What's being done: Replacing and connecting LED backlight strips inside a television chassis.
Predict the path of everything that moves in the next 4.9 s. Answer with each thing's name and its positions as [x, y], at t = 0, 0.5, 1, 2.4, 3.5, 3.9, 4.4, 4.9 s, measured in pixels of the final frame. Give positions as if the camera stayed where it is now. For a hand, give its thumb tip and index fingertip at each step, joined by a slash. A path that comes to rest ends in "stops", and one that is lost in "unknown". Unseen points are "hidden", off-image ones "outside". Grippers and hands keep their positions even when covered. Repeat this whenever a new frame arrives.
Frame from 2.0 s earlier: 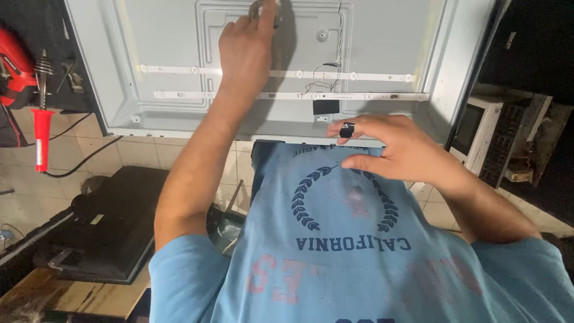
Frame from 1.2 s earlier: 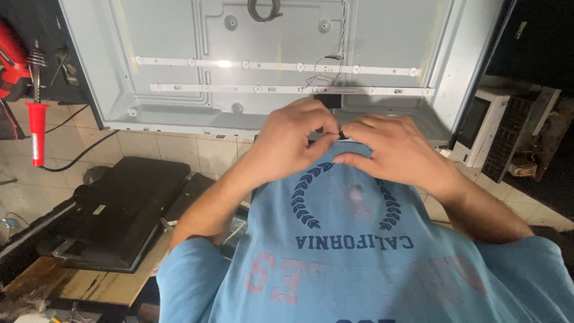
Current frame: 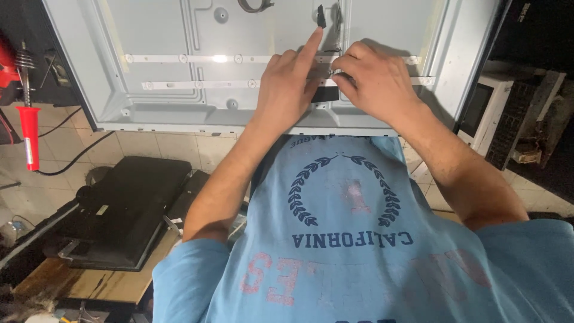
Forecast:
small piece of black tape: [321, 17] [311, 22] [320, 21] [328, 16] [324, 27] [320, 52] [326, 67] [322, 64]
left hand: [315, 78]/[319, 34] [307, 80]/[308, 39] [316, 78]/[318, 36] [321, 72]/[322, 31] [319, 77]/[316, 37] [316, 72]/[312, 57] [320, 76]/[317, 70] [320, 74]/[313, 65]

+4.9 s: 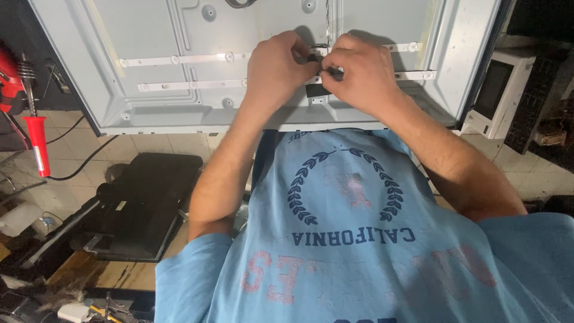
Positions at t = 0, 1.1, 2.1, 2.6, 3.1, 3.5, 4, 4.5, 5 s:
left hand: [313, 68]/[305, 60] [318, 67]/[311, 70] [314, 65]/[307, 65] [324, 67]/[318, 65] [313, 67]/[306, 64] [316, 66]/[310, 67] [313, 65]/[311, 66] [312, 73]/[310, 66] [314, 75]/[308, 53]
right hand: [324, 70]/[326, 70] [324, 71]/[329, 71] [325, 70]/[326, 70] [326, 66]/[339, 72] [325, 69]/[325, 72] stops

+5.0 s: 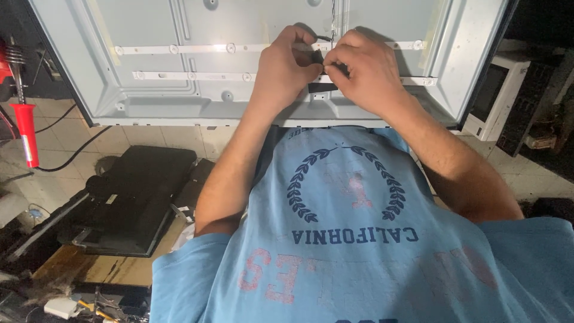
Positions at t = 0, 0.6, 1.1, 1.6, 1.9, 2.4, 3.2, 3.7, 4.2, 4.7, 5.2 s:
small piece of black tape: [317, 57] [319, 60] [319, 58] [318, 56] [318, 55] [321, 62] [324, 72] [320, 70] [319, 68] [321, 61] [323, 61]
thin black and white wires: [324, 66] [324, 67] [321, 66] [323, 62] [322, 61] [324, 65] [327, 62] [325, 54] stops
left hand: [317, 69]/[312, 47] [312, 71]/[313, 44] [311, 73]/[309, 14] [308, 67]/[307, 73] [303, 68]/[310, 73] [312, 68]/[322, 62] [310, 61]/[308, 70] [309, 60]/[304, 70] [311, 61]/[302, 71] [312, 63]/[314, 69] [313, 64]/[312, 67]
right hand: [329, 65]/[329, 66] [327, 71]/[327, 64] [327, 65]/[330, 62] [331, 66]/[332, 59] [333, 66]/[331, 58] [328, 70]/[328, 63] [328, 78]/[332, 68] [325, 73]/[326, 66] [326, 68]/[327, 70] [328, 64]/[332, 63] [333, 69]/[329, 38]

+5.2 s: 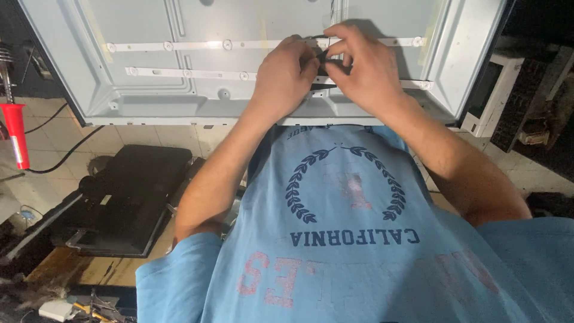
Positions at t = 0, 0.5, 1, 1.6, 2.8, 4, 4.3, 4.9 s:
left hand: [312, 61]/[311, 65] [317, 59]/[316, 64] [305, 66]/[319, 61] [319, 60]/[311, 71] [322, 68]/[327, 69] [317, 58]/[318, 66] stops
right hand: [332, 66]/[328, 34] [332, 63]/[341, 50] [333, 62]/[345, 54] [335, 65]/[333, 57] [329, 59]/[330, 60] [329, 50]/[331, 52] [338, 43]/[352, 44] [329, 59]/[327, 69]

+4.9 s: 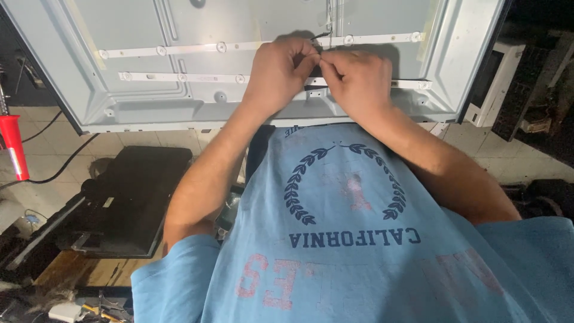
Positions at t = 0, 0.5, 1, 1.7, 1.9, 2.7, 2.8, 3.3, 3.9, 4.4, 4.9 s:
left hand: [314, 55]/[313, 68] [309, 59]/[316, 63] [311, 56]/[305, 66] [310, 57]/[291, 62] [313, 57]/[309, 66] [322, 59]/[317, 67] [319, 53]/[317, 68] [314, 57]/[316, 69] [316, 59]/[318, 65] [318, 62]/[326, 54] [312, 59]/[321, 52]
right hand: [326, 59]/[324, 70] [326, 60]/[325, 65] [329, 59]/[323, 55] [327, 60]/[323, 60] [331, 59]/[329, 61] [329, 49]/[331, 51] [328, 50]/[330, 52] [332, 60]/[327, 58] [326, 58]/[323, 60] [328, 57]/[323, 59] [326, 56]/[327, 61]

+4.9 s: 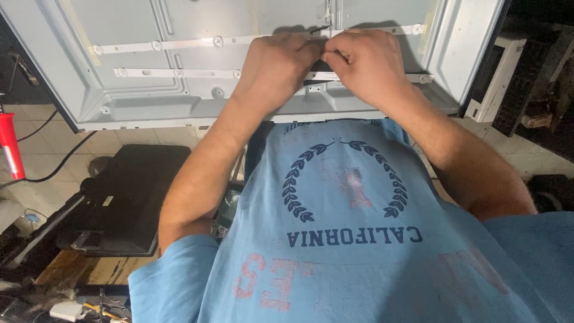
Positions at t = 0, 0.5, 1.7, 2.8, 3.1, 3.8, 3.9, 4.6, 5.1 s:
thin black and white wires: [325, 48] [321, 47] [320, 40] [317, 41] [317, 39] [317, 42] [317, 41] [320, 46] [323, 45]
left hand: [312, 54]/[321, 47] [317, 51]/[310, 68] [313, 48]/[310, 62] [318, 49]/[302, 69] [318, 49]/[308, 65] [316, 50]/[318, 60] [313, 52]/[306, 68] [310, 56]/[307, 59] [311, 55]/[308, 67]
right hand: [327, 51]/[328, 56] [318, 67]/[327, 49] [316, 55]/[323, 47] [327, 42]/[327, 46] [326, 41]/[326, 42] [324, 51]/[319, 50] [323, 52]/[319, 52] [326, 55]/[325, 55] [312, 59]/[324, 54]

